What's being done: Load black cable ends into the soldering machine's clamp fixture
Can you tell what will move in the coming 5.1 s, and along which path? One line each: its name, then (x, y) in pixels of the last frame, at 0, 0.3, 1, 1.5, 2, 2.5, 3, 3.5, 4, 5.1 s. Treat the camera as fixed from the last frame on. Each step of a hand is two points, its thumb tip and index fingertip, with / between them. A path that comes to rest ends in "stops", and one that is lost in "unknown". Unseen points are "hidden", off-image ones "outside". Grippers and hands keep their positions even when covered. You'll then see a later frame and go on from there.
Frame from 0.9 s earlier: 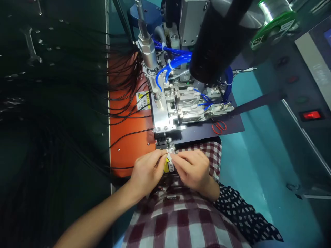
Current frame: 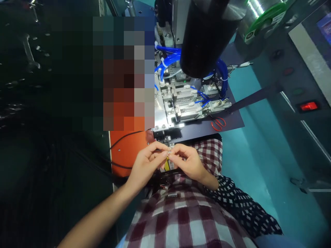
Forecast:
left hand: (168, 152)/(169, 151) (168, 152)/(166, 154) (167, 154)/(165, 153) (165, 149)/(164, 151) (170, 153)/(168, 154) (168, 153)/(166, 157) (165, 152)/(166, 152) (164, 150)/(161, 154) stops
right hand: (168, 155)/(171, 158) (169, 155)/(171, 159) (170, 153)/(171, 158) (172, 150)/(172, 155) (171, 150)/(171, 154) (171, 149)/(171, 151) (165, 154)/(168, 157) (166, 151)/(168, 152) stops

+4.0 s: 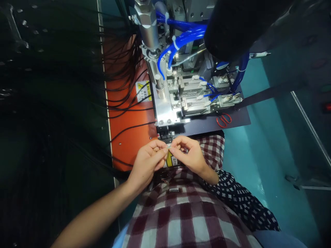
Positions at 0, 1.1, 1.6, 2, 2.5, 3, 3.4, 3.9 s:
black cable with stripped end: (122, 162) (122, 162) (122, 162) (122, 163) (122, 163) (122, 163) (122, 155) (122, 143)
left hand: (168, 147)/(166, 150) (171, 148)/(165, 152) (171, 148)/(165, 151) (171, 148)/(165, 152) (170, 147)/(166, 151) (171, 147)/(167, 151) (168, 146)/(170, 146) (162, 139)/(165, 136)
right hand: (170, 148)/(172, 149) (170, 148)/(171, 150) (170, 149)/(171, 150) (170, 148)/(171, 149) (171, 146)/(173, 150) (170, 148)/(170, 148) (176, 141)/(177, 147) (176, 131)/(177, 136)

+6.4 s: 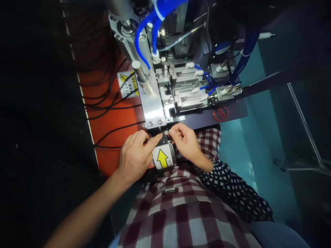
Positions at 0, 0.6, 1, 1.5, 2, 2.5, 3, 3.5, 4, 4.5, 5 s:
black cable with stripped end: (108, 147) (108, 145) (108, 146) (107, 145) (107, 146) (107, 145) (108, 146) (110, 145) (109, 146) (112, 145) (112, 142)
left hand: (152, 141)/(161, 134) (152, 141)/(161, 135) (153, 141)/(161, 135) (152, 141)/(162, 135) (152, 141)/(161, 135) (150, 140)/(162, 135) (152, 140)/(161, 135) (150, 144)/(161, 135) (152, 144)/(160, 134) (156, 143)/(164, 134) (136, 156)/(136, 140)

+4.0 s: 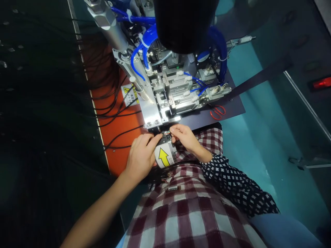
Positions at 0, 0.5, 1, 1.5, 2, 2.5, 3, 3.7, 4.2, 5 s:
black cable with stripped end: (117, 148) (119, 147) (119, 145) (119, 132) stops
black cable with stripped end: hidden hidden hidden hidden (95, 186) (114, 183) (114, 180) (115, 178) (116, 175) (116, 175)
left hand: (153, 143)/(160, 135) (156, 142)/(164, 134) (140, 156)/(140, 141) (130, 140)/(133, 126) (90, 187)/(102, 181) (162, 166)/(168, 153) (166, 151)/(170, 152) (164, 152)/(170, 154) (165, 151)/(166, 149) (164, 150)/(167, 153)
right hand: (169, 128)/(171, 132) (167, 129)/(169, 133) (171, 126)/(170, 132) (186, 123)/(183, 127) (187, 130)/(182, 134) (173, 158)/(165, 147) (178, 140)/(174, 144) (172, 143)/(172, 146) (168, 145)/(170, 148) (168, 144)/(172, 145)

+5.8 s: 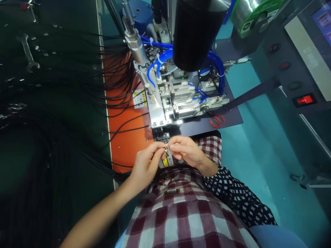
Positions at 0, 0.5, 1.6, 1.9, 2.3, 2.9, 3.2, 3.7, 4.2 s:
left hand: (163, 150)/(167, 152) (168, 153)/(168, 145) (163, 146)/(162, 148) (162, 144)/(163, 147) (163, 144)/(163, 146) (160, 143)/(162, 144) (158, 142)/(161, 141) (162, 144)/(162, 145) (165, 149)/(163, 148)
right hand: (170, 146)/(170, 147) (167, 149)/(169, 151) (164, 149)/(164, 150) (168, 142)/(168, 142) (164, 143)/(166, 145) (166, 145)/(166, 148) (165, 144)/(166, 148) (164, 144)/(164, 148) (166, 144)/(167, 146)

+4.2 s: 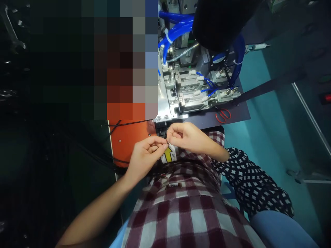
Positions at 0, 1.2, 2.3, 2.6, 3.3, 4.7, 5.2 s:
left hand: (169, 146)/(167, 144) (167, 141)/(168, 141) (167, 142)/(165, 146) (166, 142)/(164, 146) (166, 141)/(164, 145) (161, 140)/(159, 138) (163, 142)/(161, 138)

